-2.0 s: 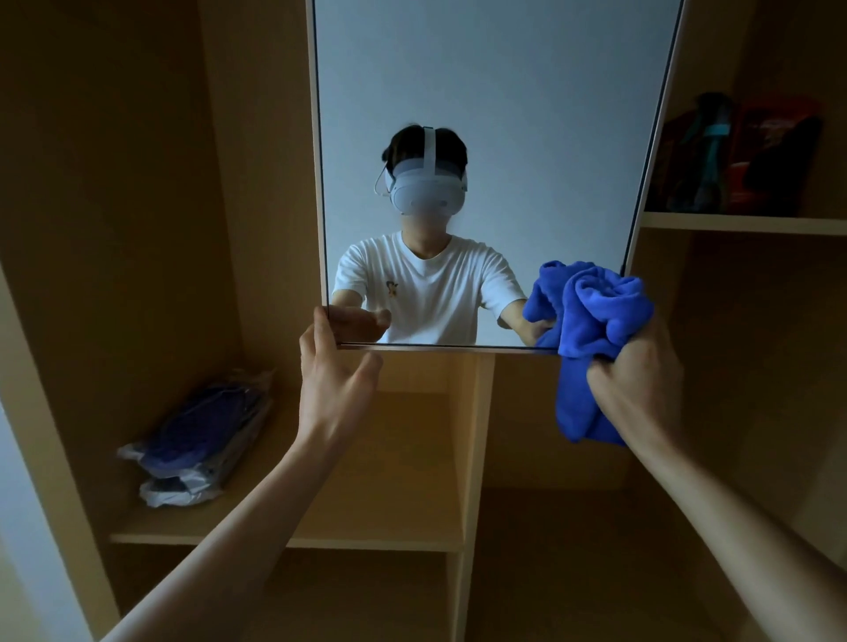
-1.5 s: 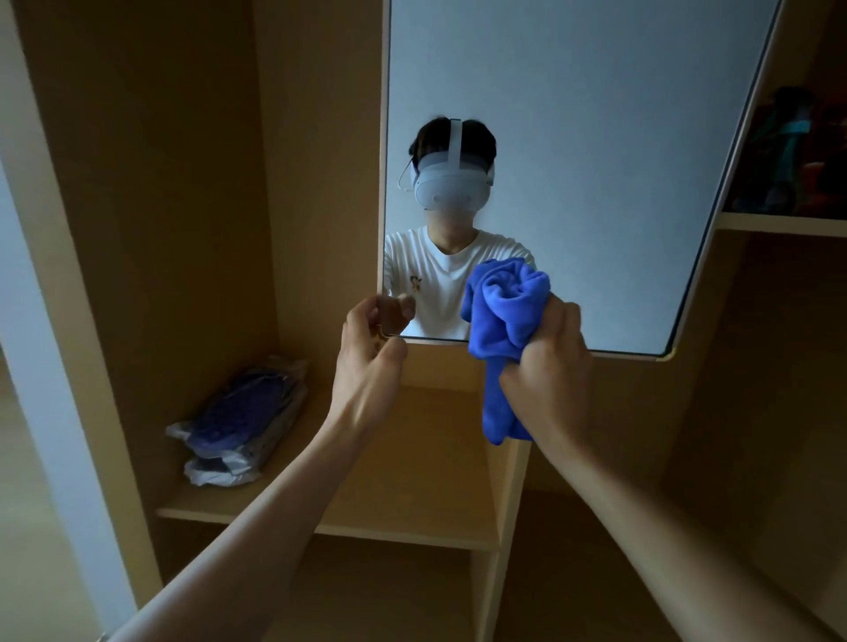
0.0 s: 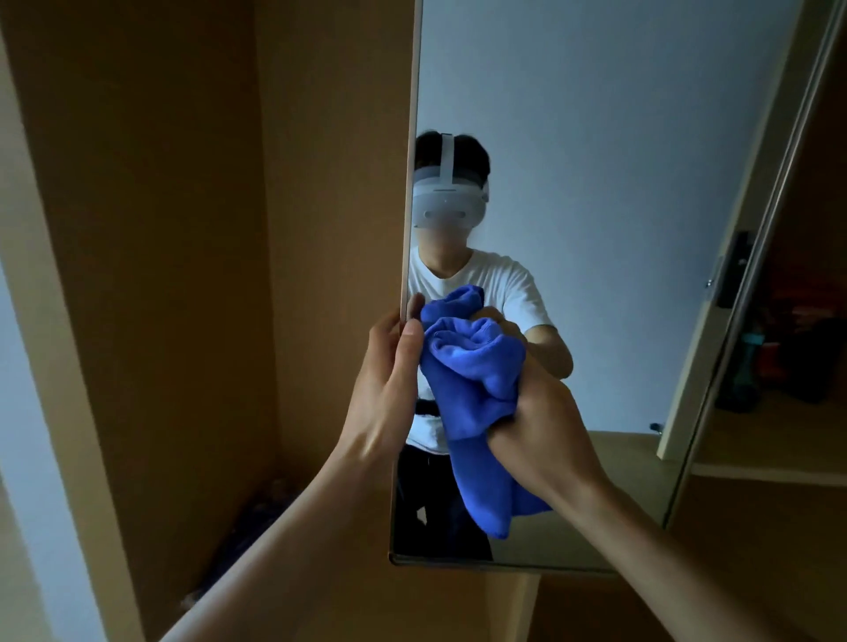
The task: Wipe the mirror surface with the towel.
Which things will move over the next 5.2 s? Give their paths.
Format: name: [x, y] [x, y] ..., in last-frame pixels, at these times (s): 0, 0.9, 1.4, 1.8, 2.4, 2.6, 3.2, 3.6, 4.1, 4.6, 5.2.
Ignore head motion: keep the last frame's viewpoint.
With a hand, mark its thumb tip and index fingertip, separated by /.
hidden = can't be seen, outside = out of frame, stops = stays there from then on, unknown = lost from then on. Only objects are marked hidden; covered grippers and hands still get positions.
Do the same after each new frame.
blue towel: [474, 390] outside outside outside outside outside outside outside [498, 167] [479, 325] [465, 468]
tall framed mirror: [582, 225] outside outside outside outside outside outside outside [584, 91] [537, 197] [527, 302]
left hand: [409, 320]/[417, 313] outside outside outside outside outside outside outside [370, 172]/[425, 173] [372, 273]/[415, 278] [370, 400]/[405, 413]
right hand: [466, 390]/[456, 347] outside outside outside outside outside outside outside [466, 199]/[444, 130] [434, 341]/[426, 292] [419, 477]/[414, 433]

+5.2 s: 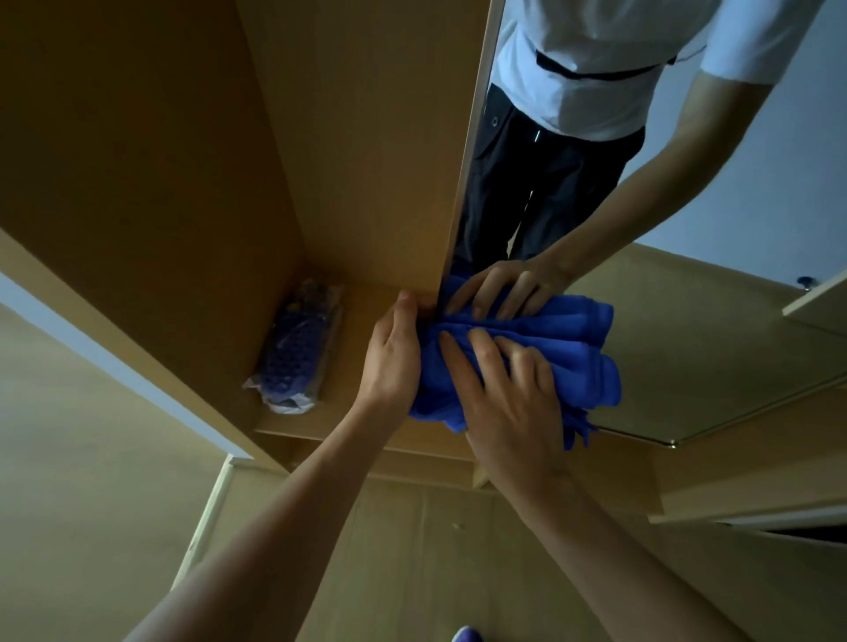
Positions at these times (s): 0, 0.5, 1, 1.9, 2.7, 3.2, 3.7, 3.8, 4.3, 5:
blue towel: [513, 377] [487, 428] [496, 448] hidden hidden hidden hidden hidden hidden hidden
tall framed mirror: [648, 126] [618, 172] [628, 141] outside outside outside stops
left hand: [405, 288]/[447, 304] [402, 346]/[438, 356] [419, 327]/[449, 342] unknown
right hand: [459, 375]/[458, 333] [446, 445]/[447, 398] [470, 450]/[456, 419] unknown

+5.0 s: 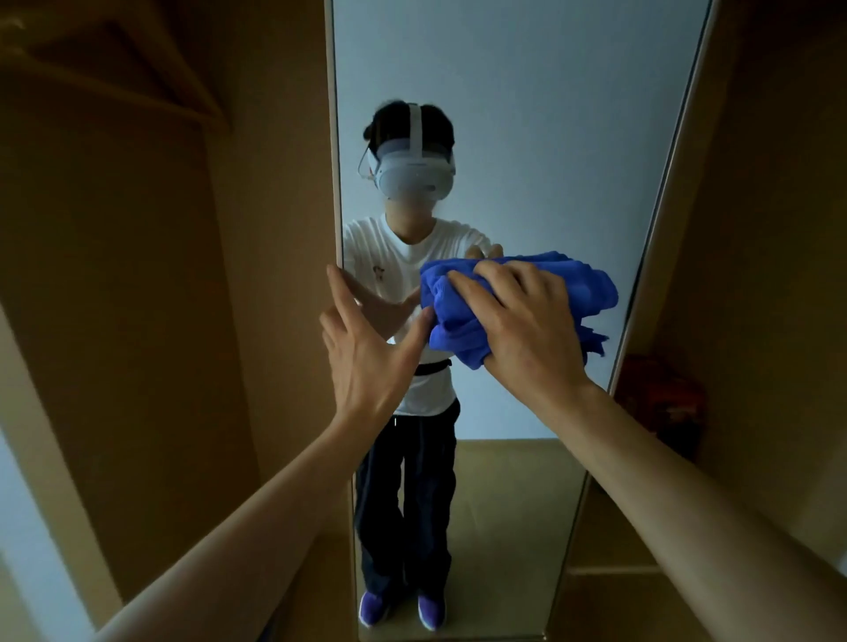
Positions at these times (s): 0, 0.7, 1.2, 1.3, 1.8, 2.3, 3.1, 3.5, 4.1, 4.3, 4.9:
blue towel: [503, 311] [495, 457] [481, 548] [479, 569] outside outside [498, 567] [524, 461] [587, 269] [609, 216] [666, 66]
left hand: [434, 309]/[334, 264] [425, 461]/[338, 421] [422, 546]/[344, 505] [420, 566]/[344, 524] outside/[353, 593] outside/[352, 613] [434, 559]/[414, 502] [450, 462]/[470, 398] [585, 328]/[545, 217] [576, 260]/[574, 168] [595, 102]/[630, 14]
right hand: [483, 329]/[465, 276] [469, 468]/[452, 426] [455, 550]/[441, 519] [454, 567]/[439, 539] outside/[432, 626] outside [483, 579]/[464, 520] [526, 471]/[506, 421] [584, 285]/[569, 235] [605, 235]/[587, 171] [663, 89]/outside

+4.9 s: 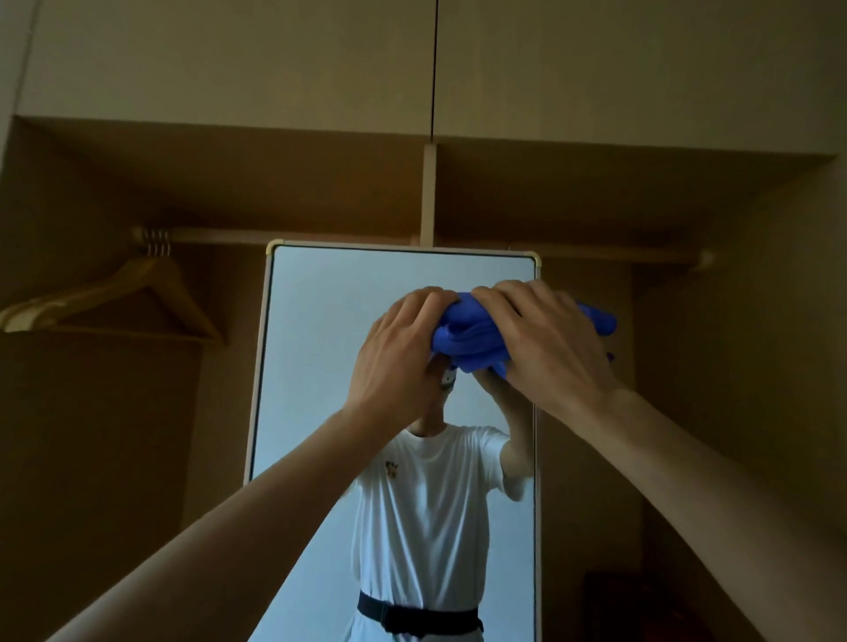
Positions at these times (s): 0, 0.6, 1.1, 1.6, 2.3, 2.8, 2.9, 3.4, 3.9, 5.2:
blue towel: [492, 334] [493, 282] [497, 285] [495, 344] [498, 447] [499, 514] [499, 529] [500, 622] outside outside
left hand: [448, 355]/[454, 307] [459, 302]/[460, 250] [455, 304]/[460, 264] [447, 366]/[453, 327] [489, 496]/[450, 423] [468, 558]/[443, 494] [472, 569]/[441, 506] outside/[439, 589] outside outside
right hand: [499, 346]/[484, 295] [501, 286]/[479, 248] [500, 299]/[474, 259] [487, 369]/[476, 319] [479, 463]/[474, 411] [479, 526]/[474, 478] [482, 541]/[473, 491] [493, 632]/[473, 576] outside outside

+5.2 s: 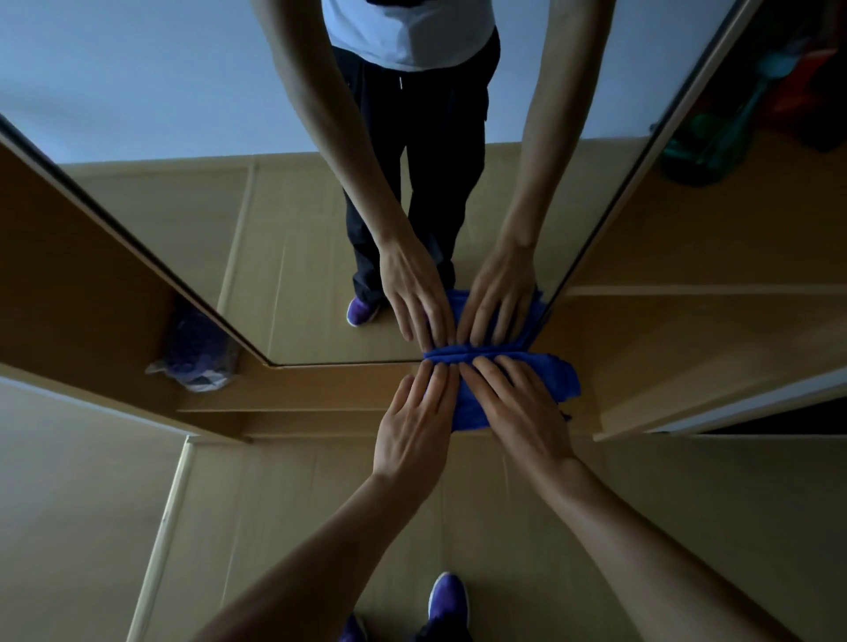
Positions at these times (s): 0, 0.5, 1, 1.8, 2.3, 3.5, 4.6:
blue towel: [496, 389] [493, 404] [443, 344] hidden hidden hidden hidden
left hand: [442, 419]/[446, 368] [448, 429]/[461, 376] [397, 390]/[422, 297] unknown
right hand: [486, 394]/[472, 362] [498, 425]/[463, 373] [458, 377]/[423, 297] unknown

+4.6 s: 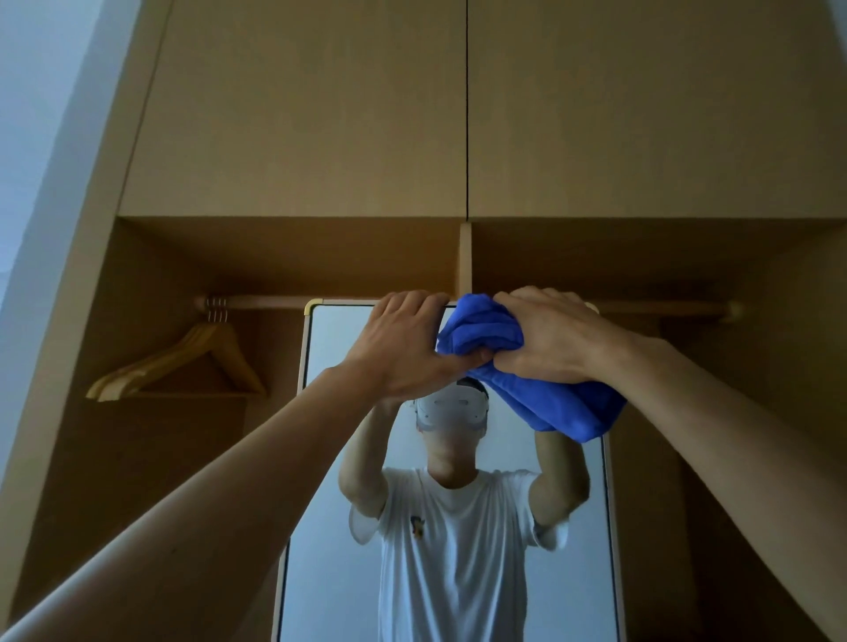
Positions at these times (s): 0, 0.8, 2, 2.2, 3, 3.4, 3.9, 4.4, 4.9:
blue towel: [523, 365] [587, 304] [561, 317] [567, 319] [479, 313] [523, 316] [463, 304] [373, 293] [322, 291]
tall framed mirror: [450, 529] [450, 529] [438, 510] [438, 517] [435, 516] [437, 514] [435, 521] [422, 526] [426, 548]
left hand: [488, 351]/[455, 304] [428, 328]/[420, 292] [407, 314]/[393, 293] [400, 315]/[386, 289] [401, 316]/[387, 285] [381, 314]/[374, 282] [363, 306]/[355, 282] [324, 320]/[319, 290] [309, 354]/[316, 332]
right hand: [483, 355]/[494, 330] [567, 279]/[577, 266] [540, 297]/[553, 287] [546, 298]/[560, 288] [458, 293]/[471, 288] [501, 293]/[516, 296] [443, 285]/[458, 284] [350, 271]/[362, 273] [306, 273]/[307, 258]

